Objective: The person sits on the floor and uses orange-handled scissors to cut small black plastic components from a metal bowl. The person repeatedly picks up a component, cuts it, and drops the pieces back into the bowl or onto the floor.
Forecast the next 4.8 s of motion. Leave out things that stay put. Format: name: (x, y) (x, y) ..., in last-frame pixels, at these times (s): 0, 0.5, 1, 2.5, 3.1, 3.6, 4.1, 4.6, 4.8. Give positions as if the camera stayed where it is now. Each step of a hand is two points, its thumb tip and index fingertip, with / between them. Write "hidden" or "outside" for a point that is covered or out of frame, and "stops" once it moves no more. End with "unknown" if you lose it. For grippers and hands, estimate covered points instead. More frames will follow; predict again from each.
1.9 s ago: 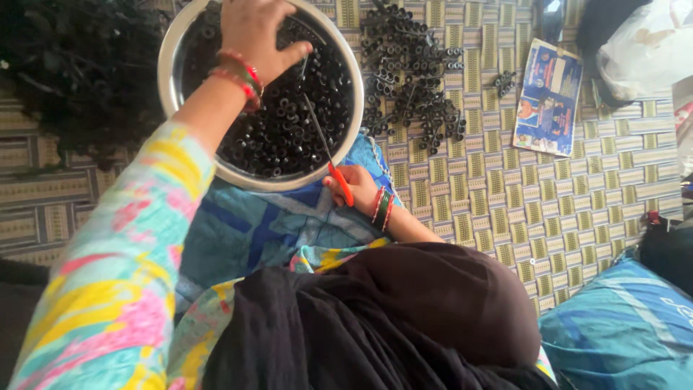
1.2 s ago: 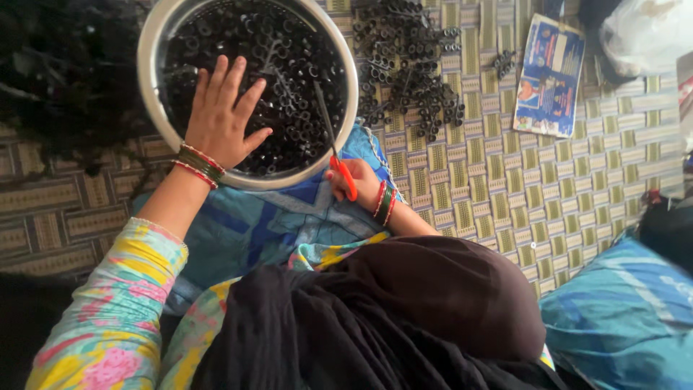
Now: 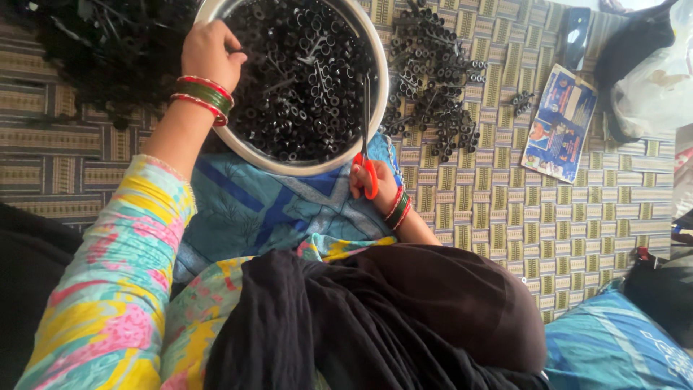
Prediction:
orange-handled scissors: (365, 141) (357, 144) (335, 147) (336, 142) (321, 156) (326, 156) (328, 156) (333, 148) (333, 148)
black plastic ring sprig: (235, 52) (242, 60) (293, 118) (295, 134) (289, 124) (296, 134) (304, 146) (254, 89) hidden
left hand: (251, 48)/(235, 31) (254, 65)/(243, 57) (313, 128)/(306, 117) (296, 145)/(302, 132) (294, 128)/(287, 122) (307, 139)/(301, 132) (312, 151)/(312, 135) (267, 97)/(253, 74) (241, 57)/(221, 25)
right hand: (354, 166)/(356, 182) (348, 169)/(350, 178) (330, 178)/(349, 153) (327, 168)/(333, 170) (321, 187)/(325, 165) (323, 187)/(341, 181) (325, 188)/(341, 181) (328, 177)/(338, 183) (329, 177)/(340, 187)

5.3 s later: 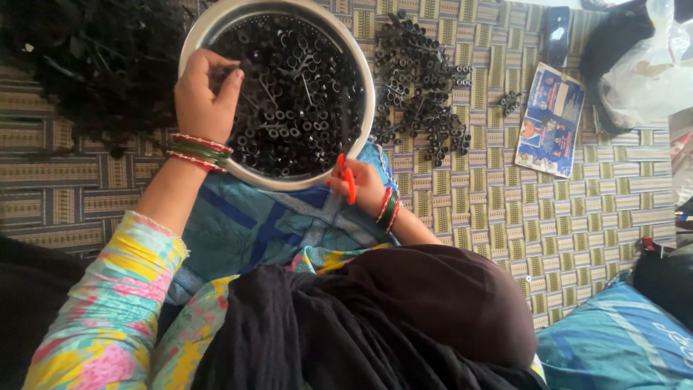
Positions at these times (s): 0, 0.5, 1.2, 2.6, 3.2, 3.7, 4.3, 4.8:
orange-handled scissors: (343, 152) (348, 97) (327, 113) (326, 144) (306, 161) (305, 161) (311, 149) (313, 164)
black plastic ring sprig: (224, 75) (311, 122) (298, 119) (262, 114) (271, 129) (274, 141) (265, 143) (276, 137)
left hand: (241, 75)/(230, 68) (299, 126)/(309, 115) (310, 135)/(297, 103) (281, 126)/(276, 115) (287, 143)/(281, 130) (291, 155)/(286, 142) (275, 148)/(280, 141) (286, 136)/(279, 131)
right hand: (329, 183)/(336, 183) (324, 123)/(326, 104) (322, 124)/(338, 117) (319, 171)/(335, 172) (303, 189)/(315, 178) (301, 189)/(314, 179) (305, 176)/(318, 185) (310, 194)/(322, 182)

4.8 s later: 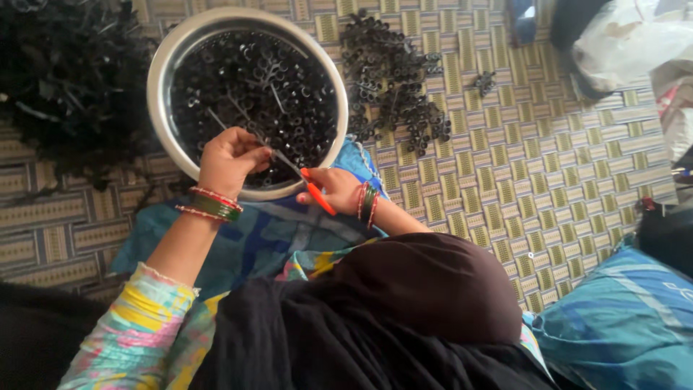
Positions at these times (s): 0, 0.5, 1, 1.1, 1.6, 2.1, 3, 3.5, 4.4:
orange-handled scissors: (298, 171) (298, 173) (300, 174) (299, 173) (301, 173) (308, 166) (314, 159) (305, 167) (317, 170)
black plastic ring sprig: (258, 149) (259, 156) (263, 154) (263, 154) (269, 167) (180, 115) hidden hidden hidden
black plastic ring sprig: hidden hidden hidden hidden hidden hidden (244, 126) (264, 153) (288, 167)
left hand: (267, 147)/(259, 143) (264, 153)/(256, 147) (275, 161)/(267, 156) (275, 159)/(266, 154) (282, 175)/(276, 159) (195, 117)/(186, 108) (239, 124)/(242, 117) (285, 161)/(276, 151) (300, 179)/(298, 166)
right hand: (298, 200)/(310, 187) (305, 203)/(312, 198) (301, 201)/(320, 196) (301, 201)/(317, 197) (303, 201)/(321, 198) (309, 193)/(321, 200) (315, 187)/(324, 188) (308, 200)/(320, 179) (319, 201)/(326, 180)

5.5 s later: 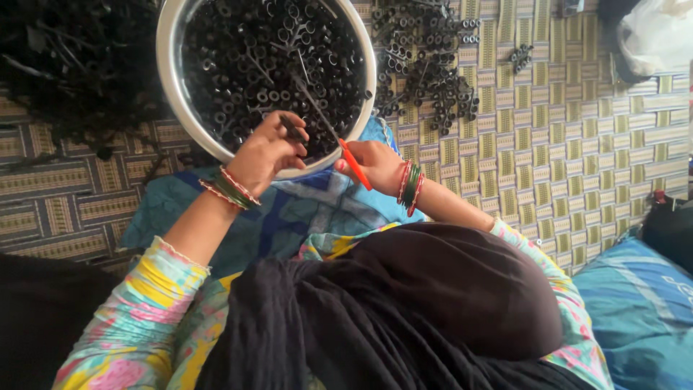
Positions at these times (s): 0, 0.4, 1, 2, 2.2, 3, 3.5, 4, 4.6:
orange-handled scissors: (336, 135) (325, 147) (325, 145) (332, 136) (326, 133) (321, 147) stops
black plastic ring sprig: hidden hidden hidden hidden (227, 67) (275, 125) (283, 137) (278, 138) (281, 127)
left hand: (295, 143)/(299, 127) (293, 120)/(283, 115) (309, 140)/(303, 132) (282, 77)/(238, 49) (233, 76)/(218, 46) (296, 133)/(283, 116) (299, 145)/(293, 131) (292, 150)/(298, 143) (286, 128)/(278, 123)
right hand: (334, 163)/(352, 169) (331, 178)/(342, 164) (329, 174)/(339, 177) (336, 160)/(337, 175) (325, 161)/(333, 172) (320, 181)/(338, 162) (321, 182)/(344, 171) (322, 179)/(344, 175) (322, 182)/(337, 169)

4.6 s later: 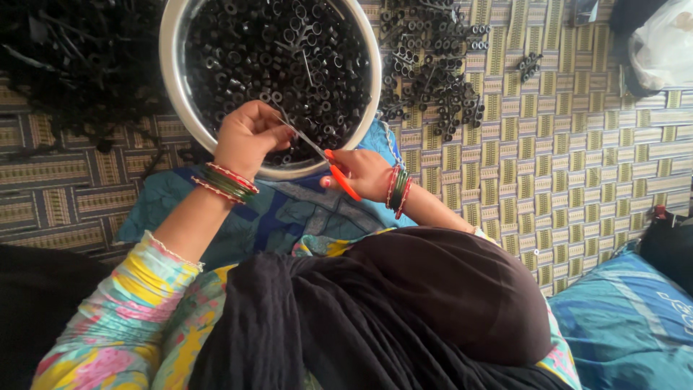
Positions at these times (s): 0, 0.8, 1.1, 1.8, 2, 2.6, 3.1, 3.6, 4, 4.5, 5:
orange-handled scissors: (319, 151) (321, 154) (319, 151) (329, 141) (330, 141) (324, 141) (324, 145) (323, 149) (353, 120) (359, 119) (329, 149)
black plastic ring sprig: (284, 126) (293, 147) (299, 158) hidden hidden hidden hidden hidden hidden hidden hidden
black plastic ring sprig: hidden hidden hidden hidden (261, 99) (278, 122) (291, 132) (293, 143) (322, 112) (324, 94) (298, 135)
left hand: (289, 127)/(280, 122) (298, 146)/(291, 139) (304, 158)/(298, 151) (273, 107)/(273, 73) (269, 124)/(269, 119) (302, 131)/(293, 121) (306, 144)/(298, 132) (305, 159)/(304, 143) (323, 120)/(326, 100) (334, 103)/(324, 95) (307, 142)/(302, 129)
right hand: (322, 183)/(338, 170) (321, 184)/(337, 178) (322, 181)/(332, 181) (330, 167)/(341, 182) (331, 165)/(341, 182) (323, 176)/(340, 153) (326, 180)/(344, 168) (325, 180)/(339, 168) (358, 144)/(352, 139) (364, 146)/(367, 144) (333, 182)/(340, 163)

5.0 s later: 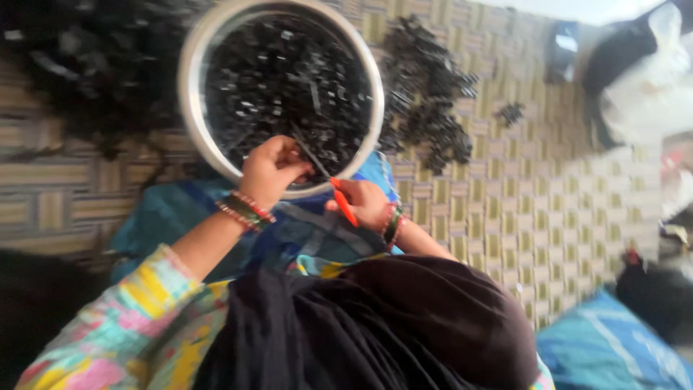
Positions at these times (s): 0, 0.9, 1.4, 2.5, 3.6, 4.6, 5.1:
orange-handled scissors: (326, 174) (337, 170) (342, 163) (327, 175) (338, 163) (324, 179) (322, 177)
black plastic ring sprig: (298, 158) (204, 108) hidden hidden hidden hidden hidden
black plastic ring sprig: hidden hidden hidden (291, 156) (287, 140) (300, 162) (301, 169)
left hand: (306, 166)/(302, 153) (223, 109)/(220, 103) (249, 144)/(246, 115) (308, 170)/(302, 157) (290, 152)/(289, 146) (309, 174)/(306, 161) (304, 176)/(302, 162)
right hand: (327, 206)/(335, 188) (332, 196)/(348, 201) (338, 190)/(346, 199) (327, 207)/(344, 195) (337, 195)/(345, 192) (325, 213)/(334, 206) (326, 209)/(331, 209)

